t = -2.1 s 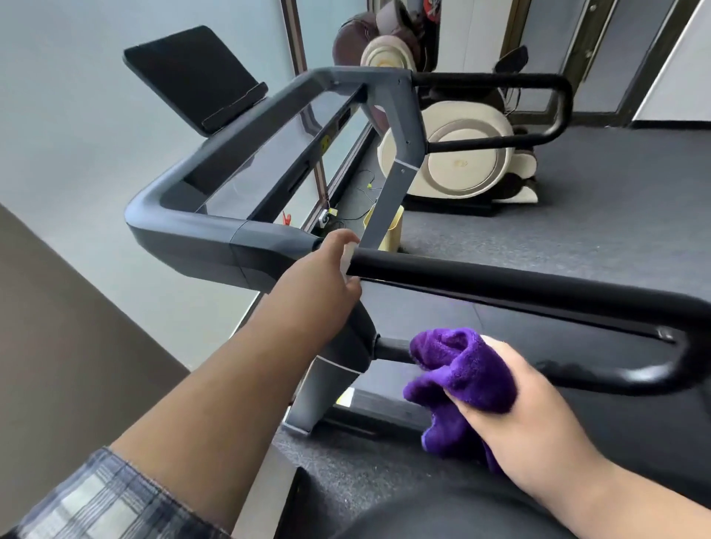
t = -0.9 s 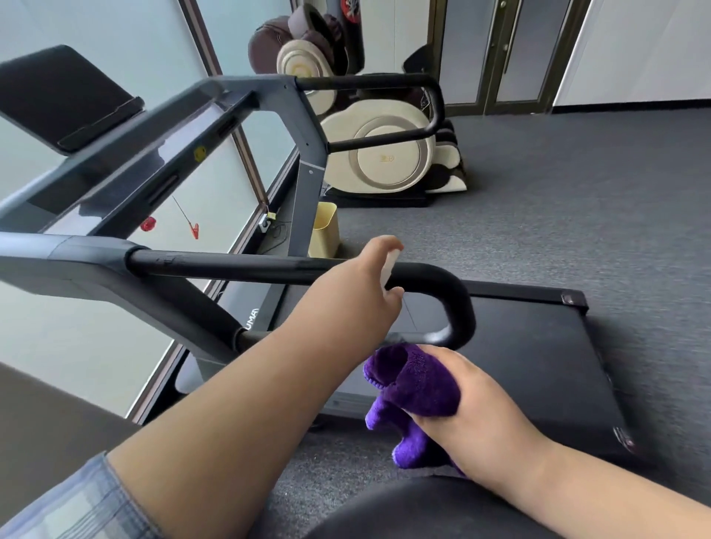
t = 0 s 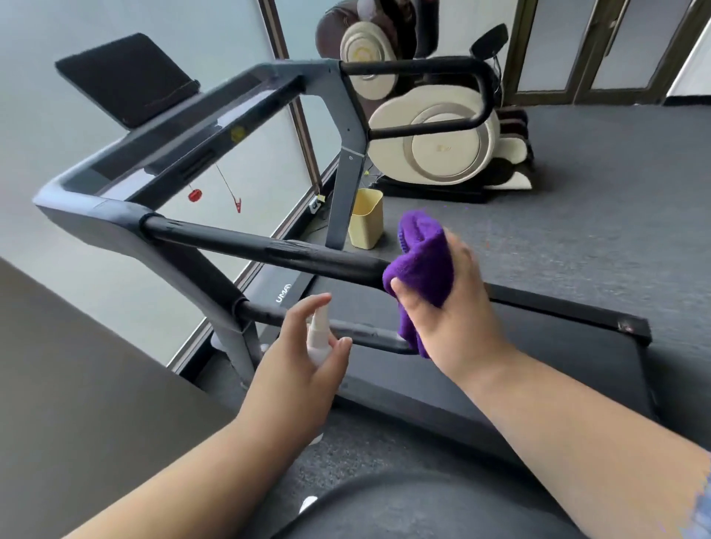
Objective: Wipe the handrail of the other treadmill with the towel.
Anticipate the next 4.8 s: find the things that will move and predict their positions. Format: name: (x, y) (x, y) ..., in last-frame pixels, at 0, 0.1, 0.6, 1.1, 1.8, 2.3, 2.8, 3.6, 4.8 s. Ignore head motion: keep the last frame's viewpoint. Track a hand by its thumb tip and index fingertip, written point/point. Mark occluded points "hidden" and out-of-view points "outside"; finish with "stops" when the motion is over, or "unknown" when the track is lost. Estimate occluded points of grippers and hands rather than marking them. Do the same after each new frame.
purple towel: (422, 272) (376, 281) (391, 286) (356, 278) (249, 262) (226, 249) (153, 239) (172, 244) (168, 250)
small white spray bottle: (319, 340) (312, 344) (278, 353) (277, 334) (204, 344) (151, 321) (113, 312) stops
left hand: (346, 343)/(334, 303) (340, 348)/(326, 310) (307, 357)/(291, 318) (304, 342)/(291, 301) (227, 343)/(216, 306) (175, 322)/(160, 285) (133, 315)/(125, 280) (129, 310)/(122, 276) (123, 314)/(122, 280)
right hand: (390, 277)/(413, 234) (354, 308)/(376, 248) (368, 265)/(367, 261) (348, 310)/(372, 240) (265, 277)/(260, 220) (230, 275)/(236, 223) (163, 244)/(152, 196) (172, 250)/(175, 219) (164, 248)/(173, 226)

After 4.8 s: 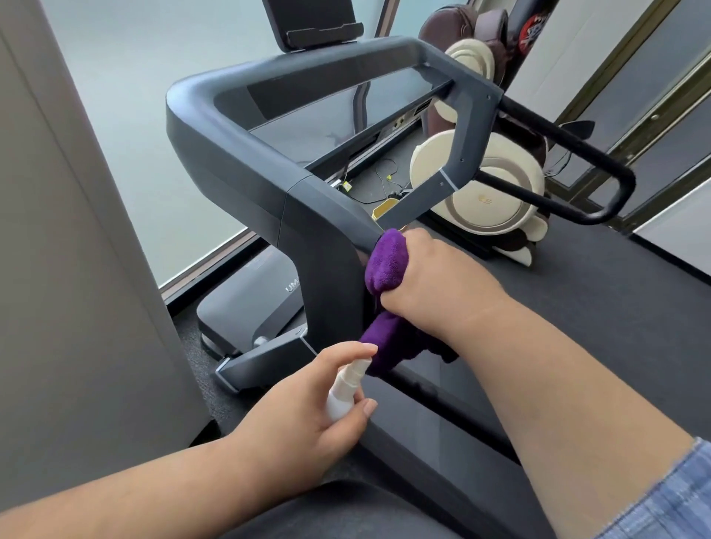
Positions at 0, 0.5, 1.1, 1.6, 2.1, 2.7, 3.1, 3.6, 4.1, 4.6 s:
purple towel: (389, 295) (379, 291) (439, 334) (479, 361) (560, 416) (654, 468) (706, 500) (687, 530) (686, 514) outside
small white spray bottle: (344, 392) (340, 386) (358, 399) (411, 416) (609, 538) outside outside outside outside outside
left hand: (371, 407)/(377, 350) (367, 398)/(371, 342) (383, 412)/(389, 356) (436, 428)/(434, 370) outside/(628, 490) outside outside outside outside outside
right hand: (388, 291)/(406, 263) (368, 280)/(396, 245) (443, 329)/(455, 291) (482, 352)/(491, 315) (564, 405)/(569, 365) (663, 469)/(661, 417) (701, 525)/outside (680, 536)/(702, 472) (675, 524)/(700, 456) outside/(667, 478)

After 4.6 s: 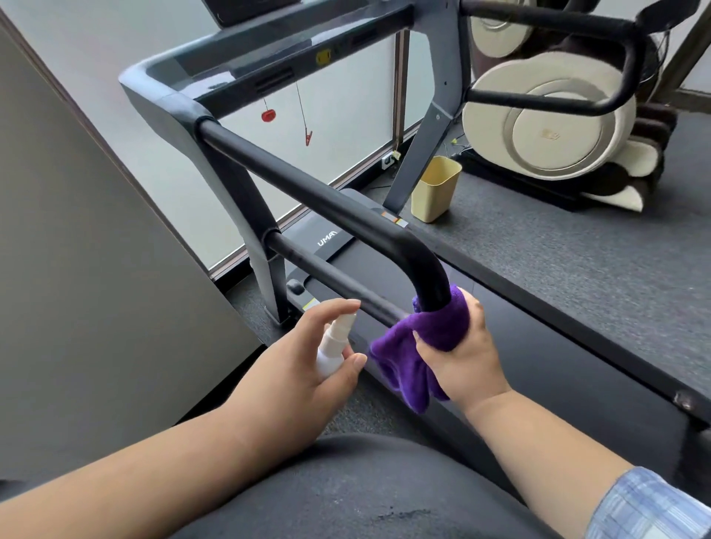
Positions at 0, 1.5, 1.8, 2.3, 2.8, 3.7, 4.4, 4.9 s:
purple towel: (420, 342) (285, 217) (248, 192) (222, 159) (250, 178) (243, 159) (341, 224) (390, 272)
small white spray bottle: (332, 348) (201, 269) (164, 234) (156, 208) (163, 202) (192, 215) (295, 309) (325, 367)
left hand: (363, 366)/(362, 313) (225, 276)/(218, 233) (183, 240)/(177, 203) (173, 214)/(169, 178) (180, 214)/(176, 174) (212, 226)/(205, 183) (320, 328)/(323, 274) (351, 383)/(352, 328)
right hand: (413, 342)/(440, 291) (254, 186)/(288, 158) (224, 165)/(251, 138) (208, 157)/(226, 123) (243, 180)/(260, 143) (241, 173)/(258, 143) (346, 231)/(358, 190) (382, 267)/(403, 214)

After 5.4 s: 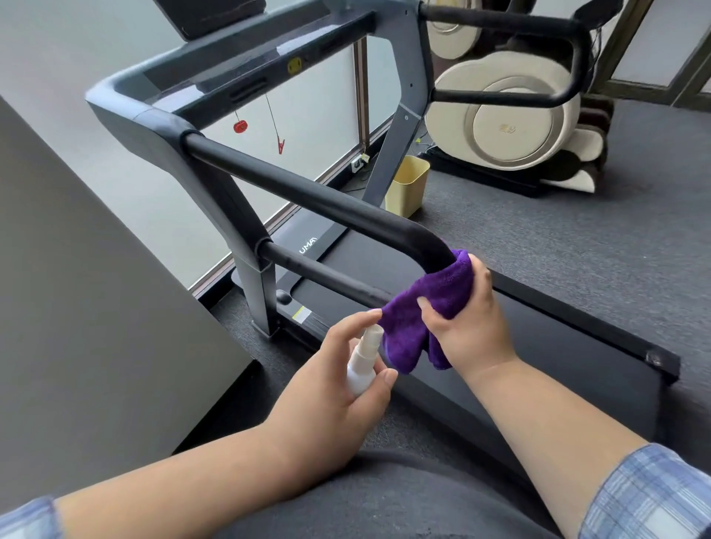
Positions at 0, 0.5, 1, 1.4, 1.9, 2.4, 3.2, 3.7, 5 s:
purple towel: (427, 309) (462, 340) (351, 320) (254, 289) (250, 281) (279, 314) (377, 275) (358, 298) (301, 272)
small white spray bottle: (363, 362) (358, 357) (315, 307) (226, 275) (209, 240) (239, 261) (278, 293) (285, 293) (224, 275)
left hand: (391, 376)/(382, 317) (381, 370)/(384, 336) (338, 324)/(336, 298) (255, 268)/(249, 251) (241, 238)/(240, 217) (256, 267)/(256, 249) (284, 311)/(298, 292) (299, 310)/(301, 290) (245, 283)/(236, 246)
right hand: (418, 300)/(454, 253) (453, 325)/(484, 305) (328, 306)/(363, 273) (269, 287)/(314, 266) (279, 282)/(283, 278) (299, 298)/(301, 292) (354, 292)/(380, 266) (349, 290)/(377, 283) (292, 285)/(321, 254)

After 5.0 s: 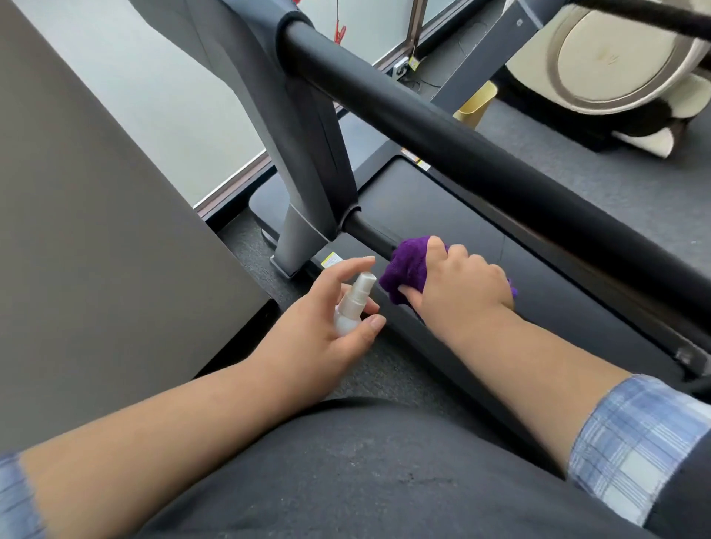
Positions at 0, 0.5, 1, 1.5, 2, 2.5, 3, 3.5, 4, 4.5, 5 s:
purple towel: (409, 269) (360, 234) (384, 254) (370, 236) (506, 332) (535, 354) (494, 329) (391, 263) (369, 242) (513, 336) (432, 281)
small white spray bottle: (352, 306) (306, 264) (280, 240) (348, 284) (455, 375) (498, 422) (435, 391) (304, 299) (318, 291) (448, 361) (355, 318)
left hand: (382, 320)/(379, 263) (329, 282)/(338, 230) (303, 260)/(310, 207) (369, 305)/(389, 255) (474, 399)/(504, 349) (520, 438)/(548, 387) (461, 409)/(468, 351) (328, 319)/(337, 265) (335, 314)/(357, 265) (460, 387)/(505, 345) (376, 343)/(399, 290)
right hand: (397, 287)/(438, 247) (356, 241)/(380, 200) (373, 260)/(413, 224) (377, 245)/(386, 201) (496, 342)/(526, 288) (547, 370)/(559, 296) (483, 335)/(517, 279) (381, 264)/(413, 218) (363, 243)/(386, 215) (508, 346)/(529, 307) (420, 284)/(449, 249)

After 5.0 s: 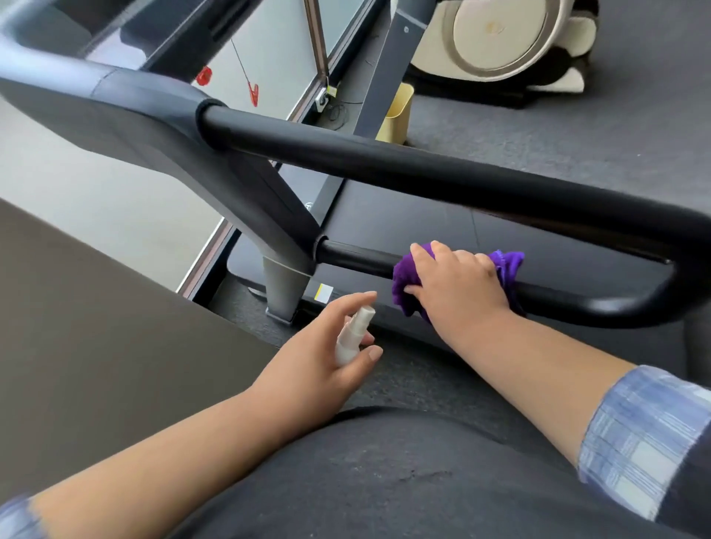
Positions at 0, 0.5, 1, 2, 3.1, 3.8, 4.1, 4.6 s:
purple towel: (413, 278) (352, 263) (503, 267) (382, 334) (546, 384) (558, 396) (521, 383) (484, 407)
small white spray bottle: (352, 337) (289, 311) (435, 326) (249, 147) (616, 200) (388, 269) (344, 254) (413, 260)
left hand: (379, 352)/(381, 297) (314, 328)/(316, 278) (456, 354)/(477, 296) (280, 163)/(252, 103) (631, 226)/(635, 161) (407, 276)/(393, 240) (355, 264)/(340, 238) (424, 272)/(416, 237)
right hand: (404, 284)/(417, 244) (350, 281)/(354, 227) (537, 293)/(510, 271) (392, 340)/(357, 287) (560, 391)/(521, 347) (572, 406)/(530, 358) (528, 394)/(495, 346) (500, 417)/(452, 375)

